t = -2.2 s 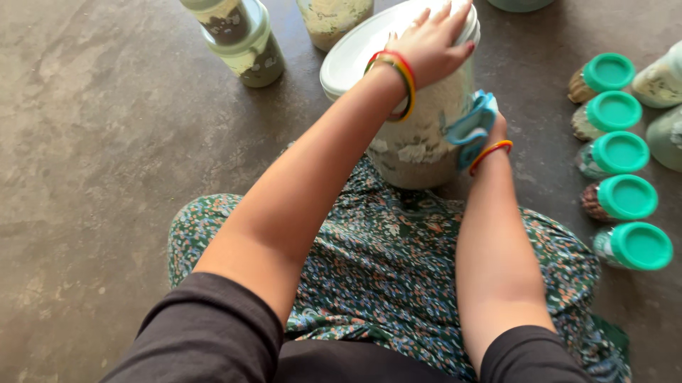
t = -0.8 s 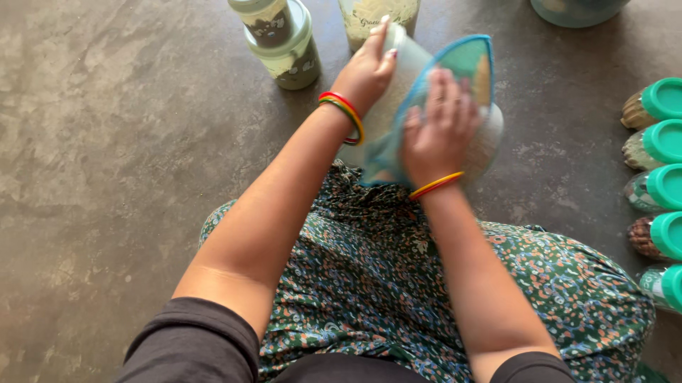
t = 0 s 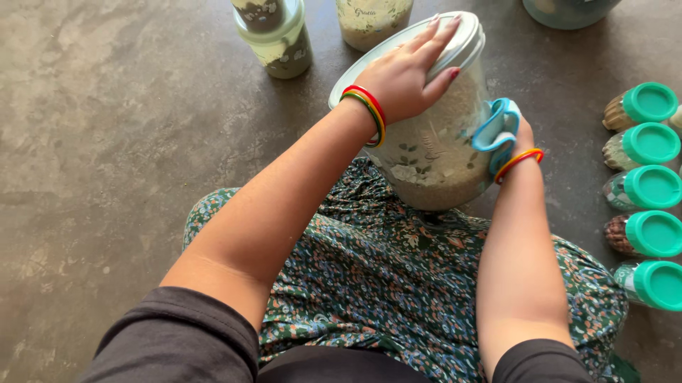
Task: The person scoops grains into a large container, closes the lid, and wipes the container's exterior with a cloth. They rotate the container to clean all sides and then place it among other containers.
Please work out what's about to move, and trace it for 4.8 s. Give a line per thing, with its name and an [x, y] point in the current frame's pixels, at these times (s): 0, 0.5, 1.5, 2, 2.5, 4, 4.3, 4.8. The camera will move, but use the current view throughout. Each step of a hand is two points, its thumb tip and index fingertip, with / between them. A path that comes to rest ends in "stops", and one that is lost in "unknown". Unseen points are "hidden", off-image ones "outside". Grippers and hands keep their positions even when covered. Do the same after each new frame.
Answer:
large floral grain container with lid: [424, 117] [429, 88] [416, 105] [427, 92] [433, 108] [449, 94] [429, 89] [455, 114]
light blue cleaning cloth: [497, 133] [486, 70] [466, 116] [477, 101] [485, 132] [532, 89] [500, 97] [531, 134]
left hand: [451, 72]/[453, 22] [470, 4]/[450, 14] [430, 59]/[418, 5] [493, 48]/outside [453, 79]/[456, 30] [530, 50]/[497, 12] [501, 48]/[471, 14] [518, 124]/[512, 65]
right hand: [509, 102]/[490, 108] [407, 91]/[453, 53] [481, 95]/[481, 80] [499, 71]/[496, 51] [499, 102]/[479, 100] [468, 103]/[514, 70] [436, 111]/[479, 72] [547, 95]/[526, 82]

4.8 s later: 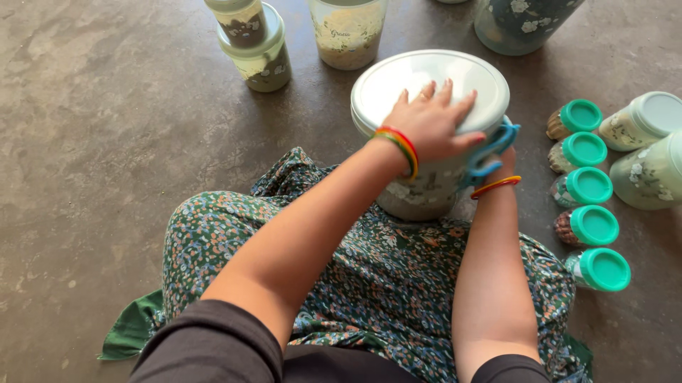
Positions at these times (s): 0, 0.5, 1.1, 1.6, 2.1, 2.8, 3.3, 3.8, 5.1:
large floral grain container with lid: [428, 130] [399, 111] [418, 136] [413, 110] [431, 143] [426, 115] [422, 128] [415, 111] [445, 114]
light blue cleaning cloth: [490, 152] [428, 115] [488, 137] [454, 132] [506, 162] [480, 127] [453, 161] [456, 114] [484, 159]
left hand: [480, 138]/[473, 91] [429, 54]/[391, 39] [446, 118]/[448, 77] [464, 55]/[432, 40] [468, 154]/[485, 116] [489, 70]/[471, 45] [472, 115]/[471, 74] [464, 48]/[442, 35] [514, 113]/[495, 57]
right hand: [501, 119]/[483, 108] [370, 142]/[408, 104] [493, 107]/[477, 99] [383, 141]/[431, 117] [513, 116]/[493, 104] [388, 131]/[457, 109] [451, 146]/[493, 79] [378, 139]/[437, 98] [507, 123]/[516, 108]

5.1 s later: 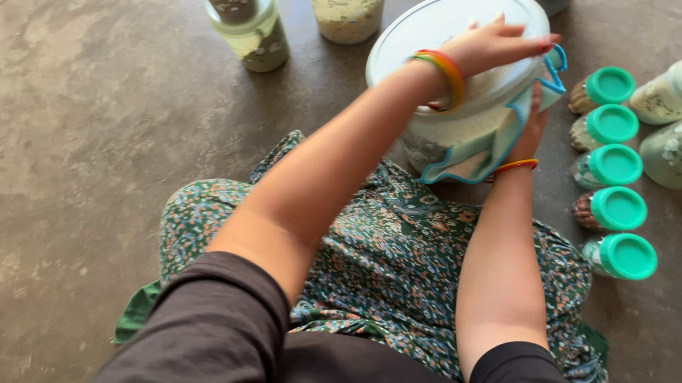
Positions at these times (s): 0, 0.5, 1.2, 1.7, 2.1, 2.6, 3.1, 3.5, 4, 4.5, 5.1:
large floral grain container with lid: [456, 87] [471, 90] [401, 107] [400, 76] [405, 79] [411, 67] [396, 68] [404, 73] [403, 74] [406, 78] [412, 75]
light blue cleaning cloth: [499, 136] [521, 143] [460, 144] [408, 95] [437, 120] [403, 103] [435, 112] [391, 119] [457, 128] [391, 116] [479, 149]
left hand: [532, 83]/[513, 17] [419, 153]/[475, 86] [384, 164]/[410, 87] [418, 71]/[406, 3] [446, 39]/[412, 4] [462, 14]/outside [419, 55]/outside [434, 50]/outside [422, 56]/outside [432, 60]/[424, 2] [450, 47]/outside
right hand: [526, 95]/[537, 76] [557, 79]/[542, 66] [487, 77]/[461, 61] [386, 110]/[423, 72] [466, 99]/[477, 79] [363, 129]/[382, 83] [472, 90]/[479, 81] [353, 140]/[378, 101] [477, 95]/[475, 89] [360, 125]/[391, 94] [479, 103]/[482, 104]

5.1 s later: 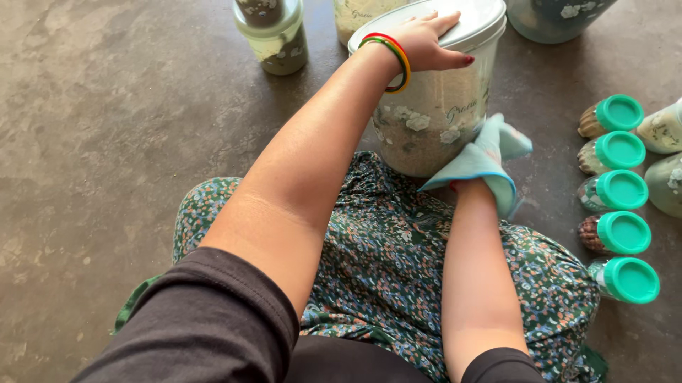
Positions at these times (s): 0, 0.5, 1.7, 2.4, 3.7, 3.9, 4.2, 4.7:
large floral grain container with lid: [429, 85] [429, 74] [480, 117] [485, 114] [474, 112] [474, 107] [472, 108] [486, 116]
light blue cleaning cloth: [482, 162] [530, 158] [488, 97] [517, 107] [441, 118] [456, 88] [515, 77] [503, 141]
left hand: [471, 62]/[457, 10] [462, 76]/[462, 11] [426, 89]/[418, 53] [429, 105]/[414, 56] [427, 108]/[409, 63] [424, 111]/[406, 61] [425, 105]/[408, 60] [438, 106]/[422, 63]
right hand: [487, 118]/[487, 119] [497, 122]/[498, 114] [410, 122]/[425, 84] [508, 74]/[543, 42] [423, 77]/[432, 43] [443, 46]/[449, 17] [516, 31]/[536, 6] [492, 113]/[532, 81]

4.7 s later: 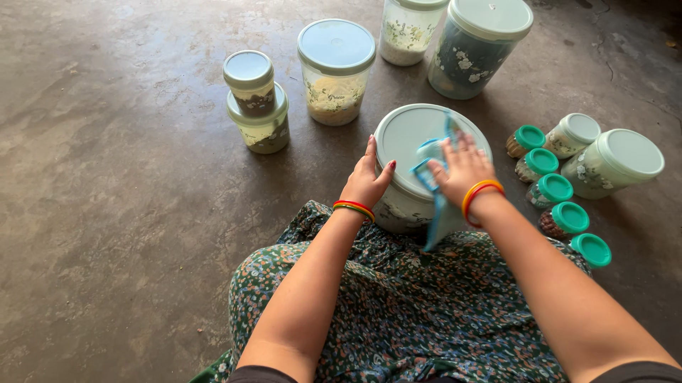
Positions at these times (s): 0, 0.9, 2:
large floral grain container with lid: [428, 166] [408, 160] [296, 134]
light blue cleaning cloth: [442, 181] [431, 142] [335, 114]
left hand: [393, 164]/[369, 136] [374, 159]/[357, 158] [228, 138]/[239, 163]
right hand: [431, 163]/[447, 138] [421, 109]/[432, 101] [319, 77]/[336, 84]

